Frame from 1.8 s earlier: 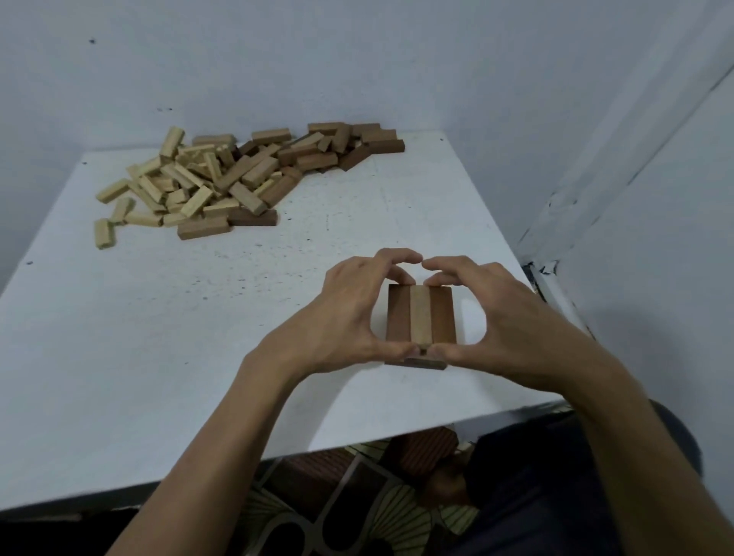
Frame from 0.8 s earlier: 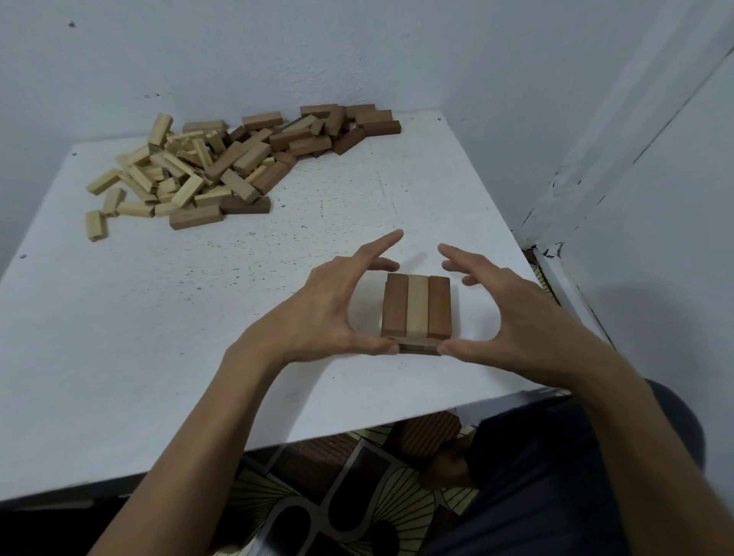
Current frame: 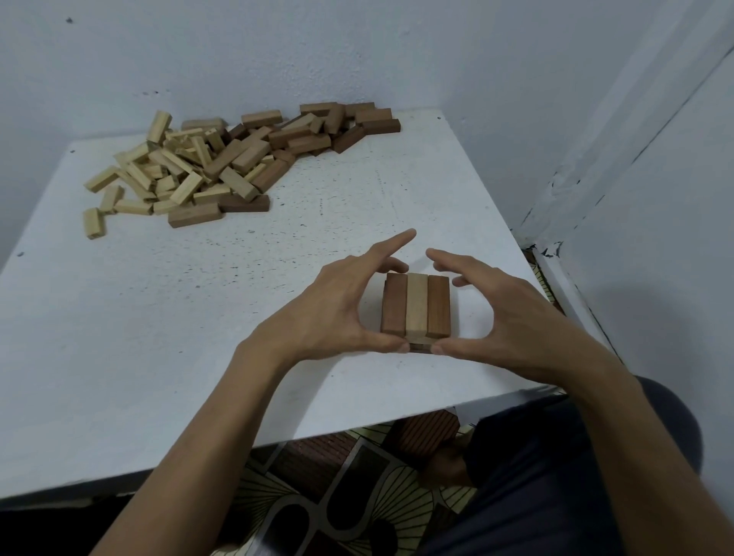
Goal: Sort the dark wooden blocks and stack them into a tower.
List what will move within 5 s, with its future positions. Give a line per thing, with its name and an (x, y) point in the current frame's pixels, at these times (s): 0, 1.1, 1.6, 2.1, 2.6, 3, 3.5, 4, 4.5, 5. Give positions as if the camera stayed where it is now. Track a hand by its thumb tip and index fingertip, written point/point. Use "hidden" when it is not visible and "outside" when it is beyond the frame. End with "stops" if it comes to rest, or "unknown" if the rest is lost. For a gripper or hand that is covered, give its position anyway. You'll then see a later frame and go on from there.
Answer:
left hand: (410, 345)/(410, 230) (370, 267)/(377, 251) (386, 271)/(388, 252) (420, 322)/(383, 225) (412, 348)/(398, 237) (414, 345)/(398, 235) (417, 348)/(399, 236) (360, 259)/(366, 243) (374, 272)/(384, 257) (382, 276)/(384, 258)
right hand: (432, 348)/(428, 250) (472, 284)/(453, 260) (462, 284)/(447, 261) (437, 341)/(471, 233) (422, 358)/(438, 246) (422, 352)/(433, 251) (420, 354)/(434, 251) (486, 280)/(466, 254) (468, 283)/(446, 266) (460, 288)/(444, 265)

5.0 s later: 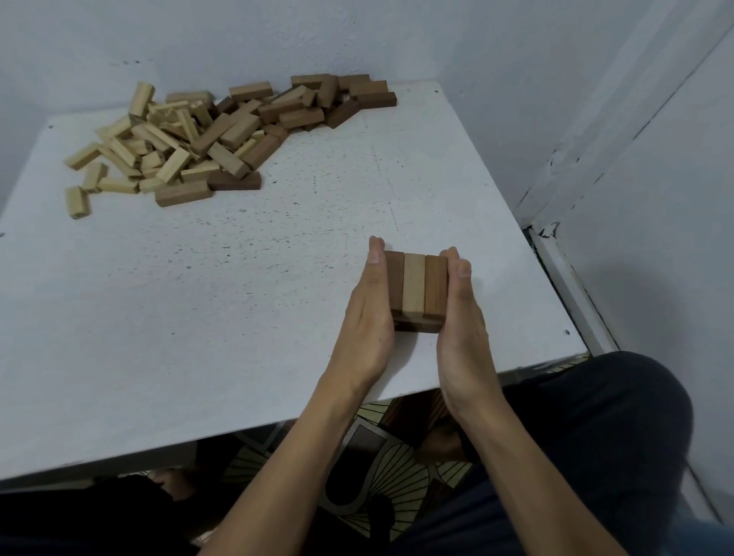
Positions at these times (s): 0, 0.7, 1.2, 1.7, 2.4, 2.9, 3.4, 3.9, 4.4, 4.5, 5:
left hand: (379, 253)/(381, 236) (412, 322)/(384, 200) (408, 323)/(391, 213) (409, 326)/(396, 214) (404, 333)/(399, 219) (406, 333)/(397, 219) (350, 244)/(357, 223) (375, 259)/(380, 240) (380, 266)/(380, 244) (379, 265)/(378, 241) (340, 181)/(344, 163)
right hand: (460, 264)/(442, 242) (426, 331)/(451, 217) (423, 330)/(439, 232) (423, 333)/(437, 236) (422, 339)/(435, 234) (418, 338)/(433, 234) (493, 265)/(473, 236) (464, 266)/(442, 244) (460, 271)/(449, 244) (467, 270)/(452, 245) (457, 150)/(434, 153)

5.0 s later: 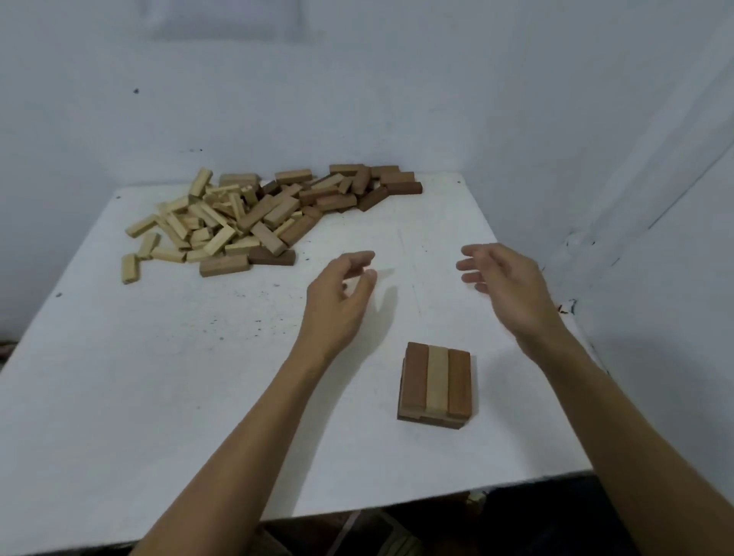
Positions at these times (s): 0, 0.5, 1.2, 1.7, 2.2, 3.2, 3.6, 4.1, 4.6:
set of three medium-brown wooden blocks: hidden hidden hidden (304, 267) (277, 365) (271, 379) stops
left hand: (371, 270)/(375, 252) (338, 207)/(350, 178) (341, 194)/(338, 171) (310, 274)/(308, 251) (266, 363)/(268, 351) (250, 409)/(255, 388) (272, 404)/(267, 374) (296, 442)/(274, 354) (256, 416)/(263, 355)
right hand: (480, 250)/(458, 250) (393, 197)/(372, 177) (375, 178)/(377, 169) (338, 251)/(340, 249) (297, 389)/(285, 376) (298, 394)/(285, 375) (304, 393)/(281, 375) (296, 380)/(274, 342) (309, 381)/(288, 346)

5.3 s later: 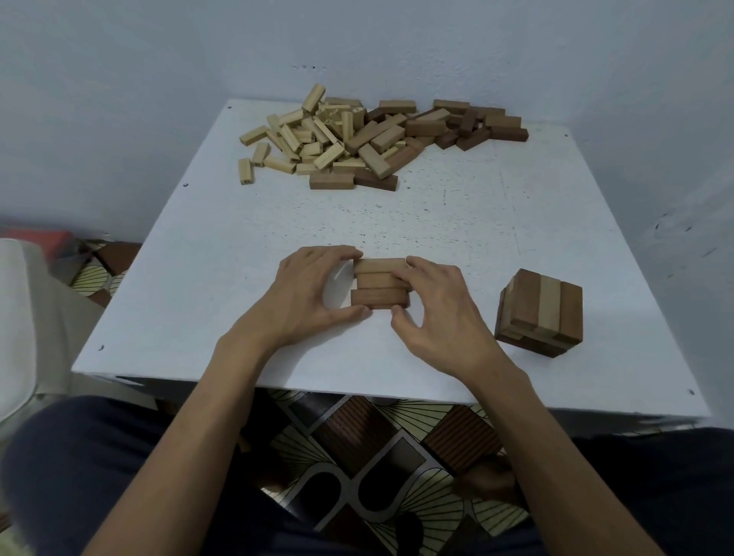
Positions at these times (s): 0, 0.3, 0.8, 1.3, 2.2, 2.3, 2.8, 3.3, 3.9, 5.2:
set of three medium-brown wooden blocks: (381, 282) (383, 281) (380, 282) (379, 280) (384, 272) (397, 268) (543, 286) (559, 296) (554, 298) (554, 299)
left hand: (368, 305)/(360, 256) (372, 309)/(358, 250) (369, 305)/(344, 251) (367, 305)/(344, 247) (365, 299)/(354, 198) (377, 292)/(366, 185) (518, 309)/(523, 193) (546, 316)/(542, 208) (532, 321)/(544, 215) (496, 210)/(490, 186)
right hand: (396, 304)/(394, 268) (395, 305)/(399, 256) (395, 301)/(418, 253) (393, 302)/(420, 251) (396, 297)/(406, 220) (408, 293)/(421, 210) (555, 323)/(593, 222) (569, 332)/(608, 237) (568, 337)/(603, 242) (571, 183)/(551, 168)

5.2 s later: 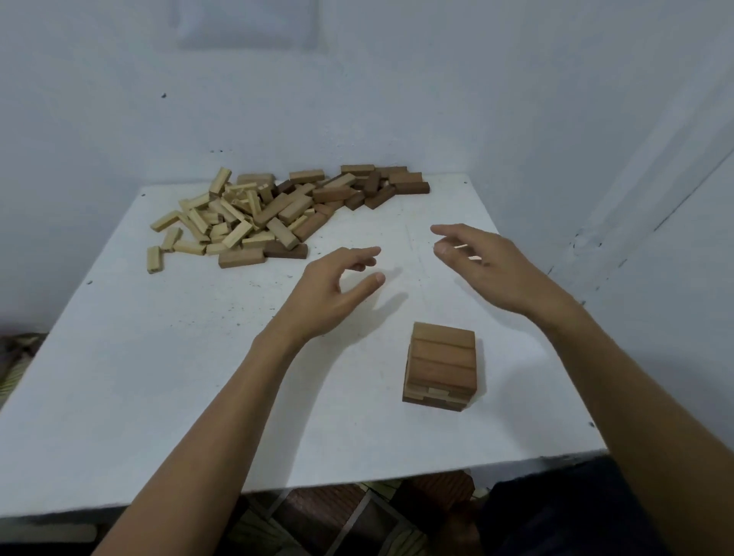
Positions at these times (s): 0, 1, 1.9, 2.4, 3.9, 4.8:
set of three dark reddish-brown wooden blocks: hidden hidden (338, 270) (280, 339) (268, 372) (266, 374)
dark brown wooden block: (380, 197) (389, 199) (366, 218) stops
left hand: (382, 275)/(379, 249) (369, 217)/(371, 210) (333, 282)/(331, 274) (273, 361)/(273, 354) (265, 398)/(267, 322) (263, 408)/(264, 322)
right hand: (438, 245)/(427, 229) (425, 205)/(419, 197) (391, 244)/(392, 239) (301, 336)/(311, 338) (291, 403)/(278, 346) (271, 404)/(265, 331)

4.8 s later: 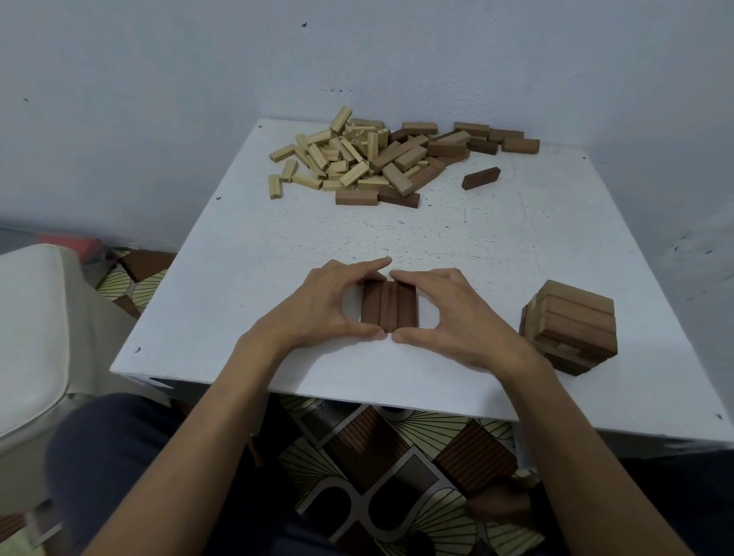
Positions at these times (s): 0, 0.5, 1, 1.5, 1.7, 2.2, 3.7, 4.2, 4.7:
set of three dark reddish-brown wooden blocks: (389, 305) (389, 302) (465, 285) (586, 305) (593, 308) (587, 308) stops
left hand: (385, 334)/(389, 257) (383, 328)/(384, 241) (458, 319)/(465, 202) (576, 334)/(595, 228) (584, 335)/(606, 232) (578, 334)/(601, 236) (565, 342)/(598, 240) (585, 342)/(596, 232) (507, 204)/(506, 184)
right hand: (393, 332)/(391, 265) (394, 331)/(396, 253) (469, 324)/(492, 210) (593, 341)/(623, 232) (601, 341)/(630, 236) (592, 340)/(618, 242) (592, 353)/(616, 245) (608, 345)/(637, 234) (576, 190)/(560, 180)

